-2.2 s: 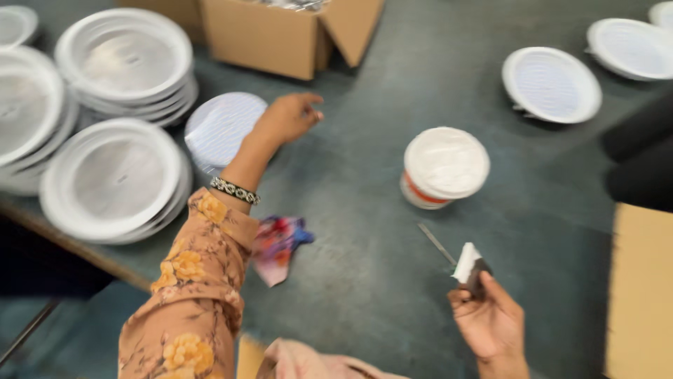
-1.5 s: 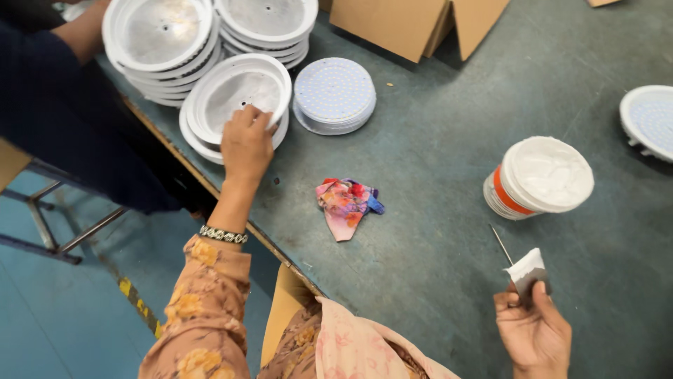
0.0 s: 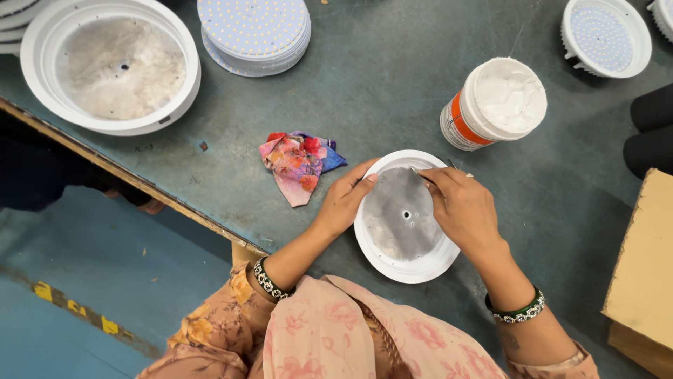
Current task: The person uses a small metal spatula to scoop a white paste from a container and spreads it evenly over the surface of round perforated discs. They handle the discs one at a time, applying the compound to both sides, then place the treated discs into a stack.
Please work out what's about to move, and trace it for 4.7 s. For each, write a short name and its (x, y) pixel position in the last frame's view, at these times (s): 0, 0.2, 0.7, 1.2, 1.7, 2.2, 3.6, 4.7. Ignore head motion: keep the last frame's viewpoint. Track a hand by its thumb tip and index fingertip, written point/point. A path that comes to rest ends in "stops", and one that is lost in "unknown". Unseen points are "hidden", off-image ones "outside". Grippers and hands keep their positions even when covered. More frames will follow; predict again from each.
small metal spatula: (422, 174) (415, 175) (424, 205) (407, 238) (516, 152) (502, 103) (414, 168) (360, 197)
round white housing with metal base: (407, 216) (404, 214) (405, 213) (406, 212) (403, 208) (401, 207) (400, 209) (382, 206)
left hand: (374, 177)/(383, 164) (372, 177)/(381, 162) (371, 176)/(380, 162) (367, 174)/(377, 161) (364, 173)/(373, 161) (360, 171)/(370, 159) (366, 172)/(377, 157) (354, 165)/(370, 154)
right hand: (428, 184)/(423, 173) (423, 188)/(416, 177) (449, 226)/(426, 211) (408, 261)/(402, 240) (537, 170)/(535, 153) (514, 107)/(500, 99) (427, 175)/(417, 164) (376, 215)/(358, 202)

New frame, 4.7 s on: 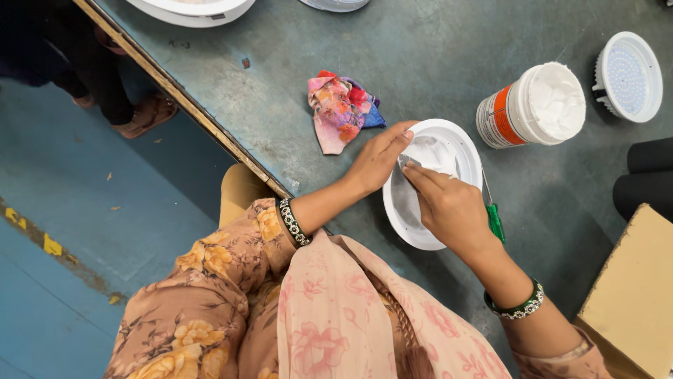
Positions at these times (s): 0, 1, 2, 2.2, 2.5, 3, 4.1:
small metal spatula: (409, 164) (414, 214) (454, 159) (459, 183) (447, 229) (473, 171) (449, 138)
round white housing with metal base: (429, 179) (433, 189) (436, 188) (437, 188) (439, 198) (442, 189) (439, 175)
left hand: (407, 132)/(421, 127) (407, 140)/(420, 134) (407, 138)/(420, 133) (409, 138)/(421, 133) (416, 145)/(427, 142) (412, 140)/(421, 135) (407, 133)/(415, 123)
right hand: (419, 186)/(406, 169) (439, 238)/(419, 225) (479, 174)/(461, 164) (483, 196)/(462, 185) (472, 258)/(453, 236) (471, 180)/(470, 163) (460, 147)/(455, 132)

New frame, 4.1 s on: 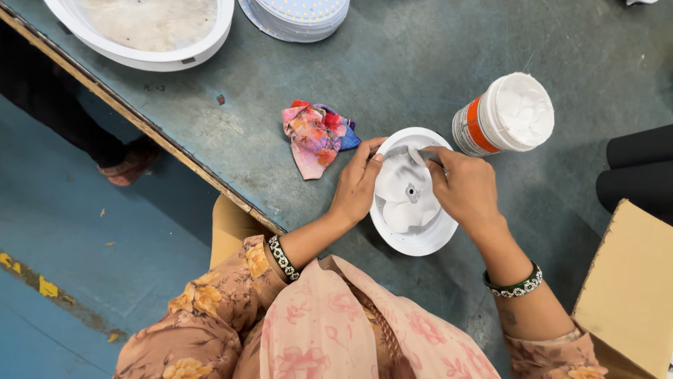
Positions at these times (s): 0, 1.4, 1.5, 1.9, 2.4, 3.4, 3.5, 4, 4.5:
small metal spatula: (420, 156) (401, 229) (408, 234) (443, 229) (442, 181) (436, 178) (435, 198) (447, 165) (444, 165)
right hand: (430, 163)/(425, 149) (425, 248)/(410, 243) (428, 246)/(424, 245) (465, 237)/(458, 236) (458, 191)/(450, 180) (453, 187)/(444, 179) (459, 211)/(443, 202) (452, 173)/(448, 161) (446, 173)/(440, 162)

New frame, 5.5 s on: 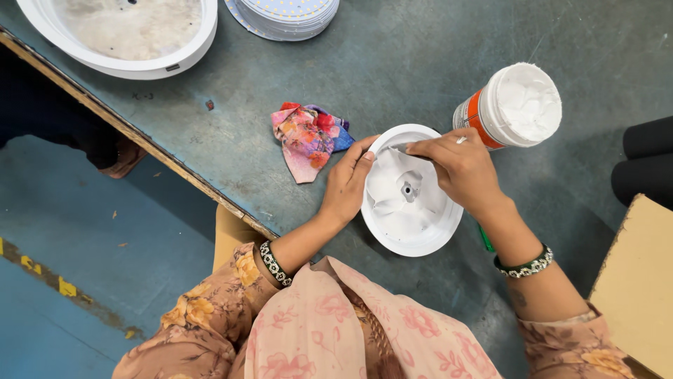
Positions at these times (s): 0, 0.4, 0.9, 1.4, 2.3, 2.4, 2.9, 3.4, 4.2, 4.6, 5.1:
small metal spatula: (403, 148) (417, 167) (458, 191) (479, 195) (444, 192) (429, 192) (436, 204) (428, 199) (504, 187) (448, 197) (435, 188)
round white housing with metal base: (409, 191) (409, 191) (410, 190) (475, 209) stops
round perforated LED disc with metal back: (283, 4) (283, 4) (283, 4) (283, 4) (300, 93) (299, 102) (288, 105) (275, 107) (319, 132) (404, 177) (415, 172)
left hand: (369, 151)/(379, 139) (370, 153)/(379, 141) (366, 151)/(374, 138) (346, 40)/outside (272, 94)/(280, 65) (271, 101)/(282, 75) (255, 109)/(267, 83) (237, 114)/(251, 88) (275, 133)/(301, 115) (358, 160)/(397, 156) (391, 176)/(410, 145)
right hand: (430, 154)/(412, 148) (431, 174)/(421, 161) (469, 200)/(469, 186) (489, 201)/(489, 191) (458, 205)/(456, 192) (452, 209)/(447, 195) (456, 222)/(448, 208) (451, 220)/(432, 203) (509, 191)/(511, 176) (466, 221)/(467, 209) (452, 208)/(451, 194)

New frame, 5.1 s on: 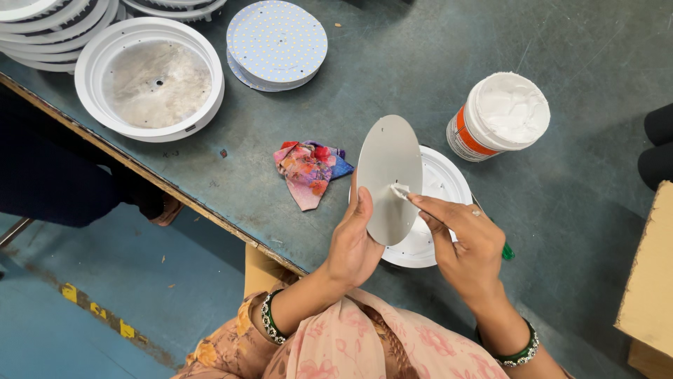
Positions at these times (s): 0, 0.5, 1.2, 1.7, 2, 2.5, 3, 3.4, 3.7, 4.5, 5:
small metal spatula: (404, 194) (400, 234) (417, 223) (474, 195) (446, 160) (401, 170) (428, 155) (409, 195) (426, 200) (423, 184) (441, 158)
round perforated LED disc with metal back: (389, 181) (383, 176) (380, 194) (352, 171) (391, 190) (385, 189) (385, 187) (385, 187) (384, 183) (382, 175) (401, 160)
left hand: (359, 187)/(380, 158) (343, 161)/(386, 151) (320, 156)/(362, 154) (297, 159)/(336, 146) (355, 188)/(378, 156) (351, 185)/(376, 153) (343, 173)/(380, 161) (339, 171)/(379, 158) (332, 162)/(375, 152) (339, 164)/(377, 148) (360, 152)/(393, 135)
right hand: (424, 211)/(418, 197) (427, 250)/(416, 241) (445, 236)/(431, 236) (487, 203)/(484, 187) (447, 163)/(447, 146) (402, 194)/(400, 175) (440, 173)/(435, 156) (438, 208)/(420, 203) (458, 215)/(436, 213) (445, 202)/(433, 190) (471, 178)/(459, 163)

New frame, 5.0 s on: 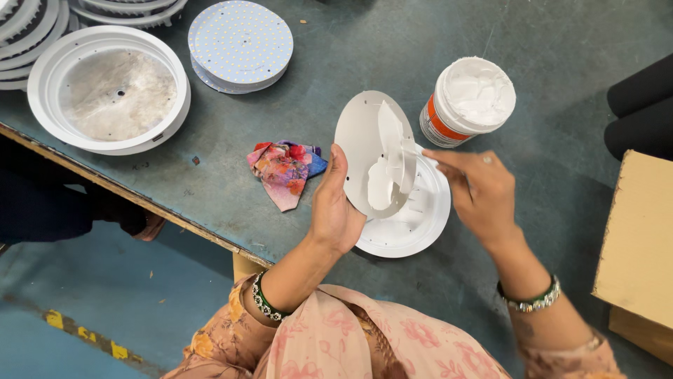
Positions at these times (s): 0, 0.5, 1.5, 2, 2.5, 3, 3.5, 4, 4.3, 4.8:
small metal spatula: (415, 149) (408, 181) (409, 169) (412, 201) (424, 121) (400, 128) (363, 156) (372, 188) (367, 201) (403, 169)
round perforated LED disc with metal back: (375, 155) (376, 144) (371, 143) (369, 140) (386, 163) (376, 157) (372, 156) (367, 154) (367, 153) (376, 166)
left hand: (334, 149)/(366, 130) (333, 133)/(365, 115) (343, 132)/(356, 101) (335, 123)/(355, 98) (357, 153)/(371, 112) (352, 141)/(364, 107) (326, 129)/(365, 100) (323, 127)/(360, 99) (328, 123)/(371, 109) (328, 139)/(380, 137)
right hand: (445, 168)/(432, 153) (436, 195)/(424, 186) (422, 174)/(415, 161) (437, 212)/(423, 195) (422, 120)/(423, 105) (391, 128)/(391, 116) (388, 173)/(375, 160) (390, 203)/(380, 191) (393, 223)/(382, 213) (412, 190)/(413, 169)

